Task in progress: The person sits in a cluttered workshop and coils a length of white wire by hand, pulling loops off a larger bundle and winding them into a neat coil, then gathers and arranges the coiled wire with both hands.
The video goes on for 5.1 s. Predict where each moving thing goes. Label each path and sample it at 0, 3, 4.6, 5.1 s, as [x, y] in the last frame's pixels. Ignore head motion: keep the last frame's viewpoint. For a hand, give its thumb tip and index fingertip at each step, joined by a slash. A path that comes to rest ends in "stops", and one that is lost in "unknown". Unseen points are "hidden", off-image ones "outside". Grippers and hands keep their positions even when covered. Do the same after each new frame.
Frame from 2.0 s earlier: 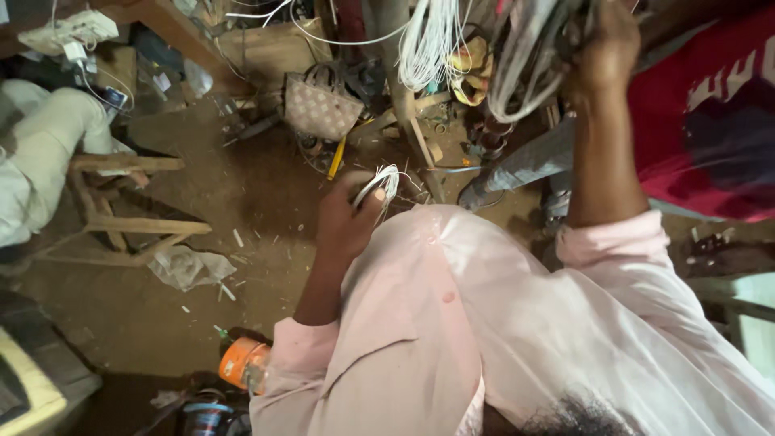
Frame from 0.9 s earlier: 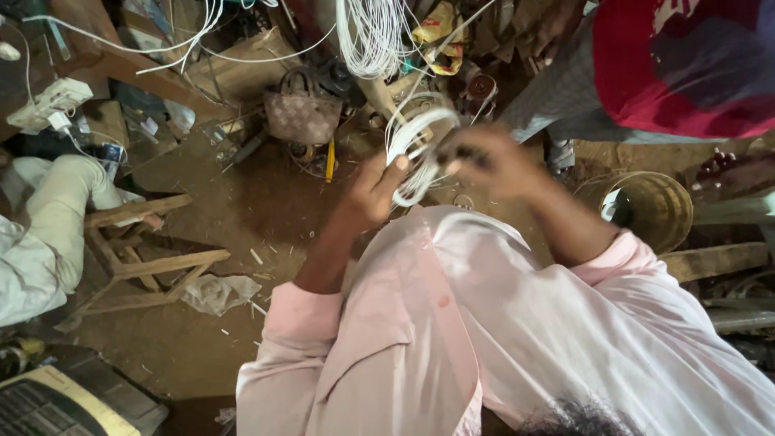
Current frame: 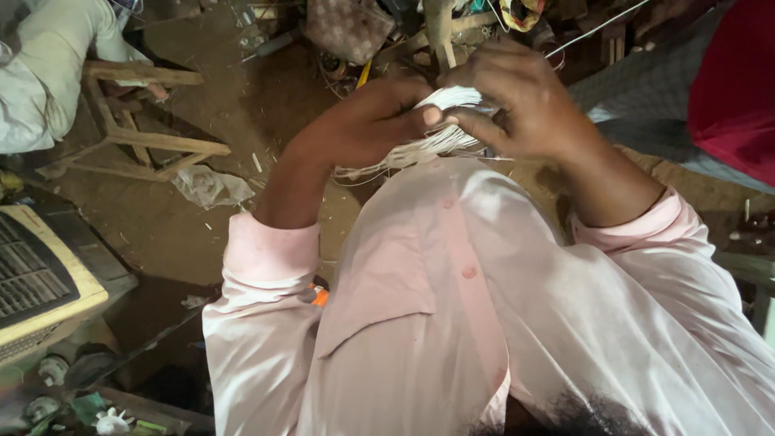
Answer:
coil of white wire: [436, 125] [351, 114] [430, 76] [430, 96]
left hand: [441, 117]/[435, 121] [286, 115]/[316, 121] [379, 37]/[406, 32] [378, 39]/[393, 48]

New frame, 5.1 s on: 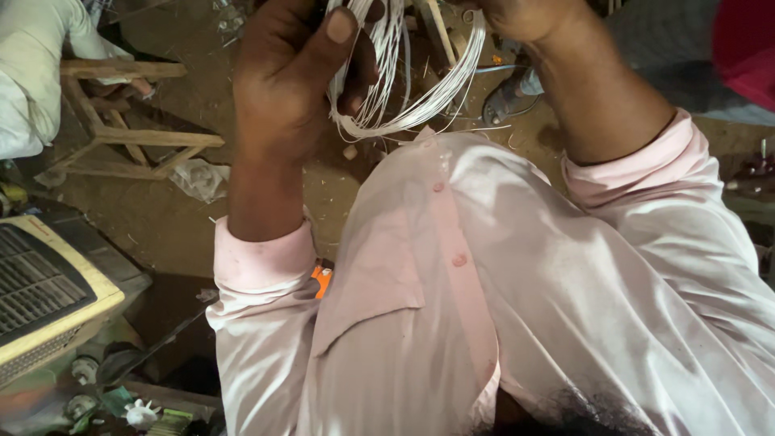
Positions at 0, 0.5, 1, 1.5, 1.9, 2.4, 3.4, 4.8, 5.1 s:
coil of white wire: [406, 75] [413, 33] [422, 39] [425, 55] [414, 42] [416, 28] [440, 50] [424, 20] [432, 18]
left hand: [341, 16]/[362, 25] outside outside outside/[365, 6] outside outside outside outside outside

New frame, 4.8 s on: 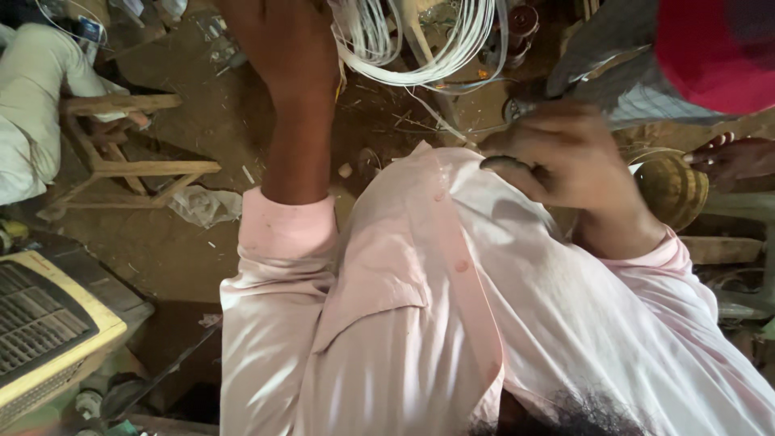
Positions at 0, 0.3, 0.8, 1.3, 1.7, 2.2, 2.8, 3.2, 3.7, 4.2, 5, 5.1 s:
coil of white wire: [414, 44] [422, 42] [427, 40] [420, 44] [434, 36] [467, 59] [456, 76] [462, 77] [452, 82] [457, 88] [463, 109] [473, 115]
left hand: outside outside/[296, 3] outside/[341, 8] outside outside [436, 22]/[439, 3] [419, 49]/[433, 38] [428, 88]/[445, 86] [439, 88]/[454, 90] [443, 96]/[465, 88] [437, 129]/[456, 118] [438, 141]/[453, 136]
right hand: [486, 165]/[493, 149] [460, 152]/[459, 131] [424, 105]/[415, 84] [432, 75]/[442, 64] [490, 58]/[498, 58] [516, 81]/[522, 46] [533, 14]/[523, 5] outside [494, 42]/[486, 38] [487, 60]/[476, 49] [489, 108]/[488, 68] [524, 82]/[519, 43]

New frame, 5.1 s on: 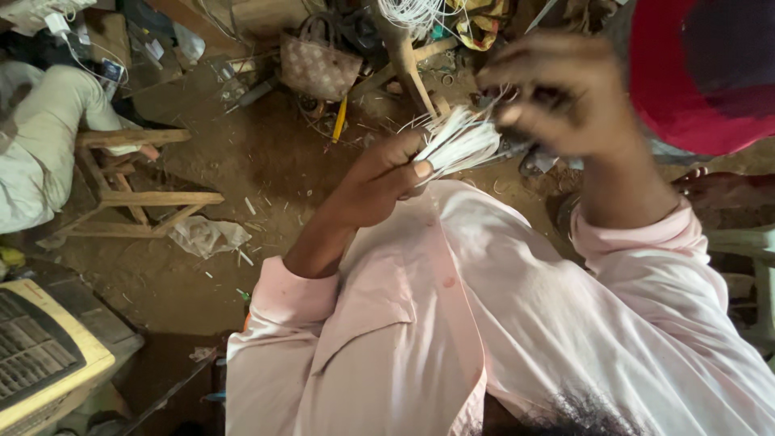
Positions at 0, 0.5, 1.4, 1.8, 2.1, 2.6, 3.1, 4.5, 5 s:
coil of white wire: [458, 143] [439, 136] [423, 110] [419, 107] [412, 116] [405, 103] [362, 120] [391, 139] [418, 126]
left hand: [426, 167]/[440, 162] [423, 172]/[425, 169] [407, 117]/[419, 95] [386, 61]/[394, 83] [376, 61]/[381, 81] [379, 92]/[390, 71] [326, 120]/[339, 96] [375, 153]/[381, 134] [412, 126]/[427, 136]
right hand: [500, 111]/[493, 78] [495, 102]/[486, 92] [509, 80]/[507, 53] [435, 164]/[428, 120] [474, 158]/[471, 135] [535, 171]/[527, 167] [489, 154]/[478, 145] [402, 111]/[392, 96] [416, 108]/[418, 94]

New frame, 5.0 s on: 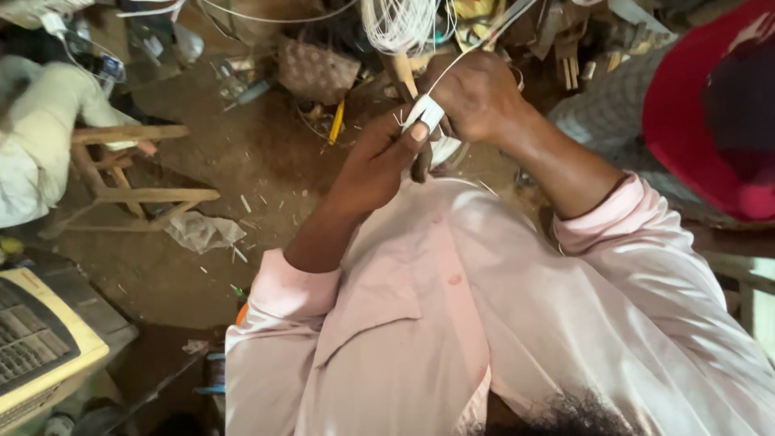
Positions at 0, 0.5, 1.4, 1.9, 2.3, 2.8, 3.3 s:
coil of white wire: [429, 124] [416, 88] [401, 106] [412, 103] [419, 105] [405, 101] [422, 120]
left hand: [423, 123]/[438, 134] [401, 105]/[416, 105] [406, 123]/[419, 112] [409, 121]/[419, 106] [416, 123]/[430, 108] [413, 123]/[418, 100] [409, 127]/[411, 114]
right hand: [427, 104]/[430, 89] [444, 148]/[444, 91] [456, 131]/[454, 94] [449, 129]/[439, 124] [440, 153]/[438, 125] [434, 136]/[432, 132] [524, 101]/[509, 105]

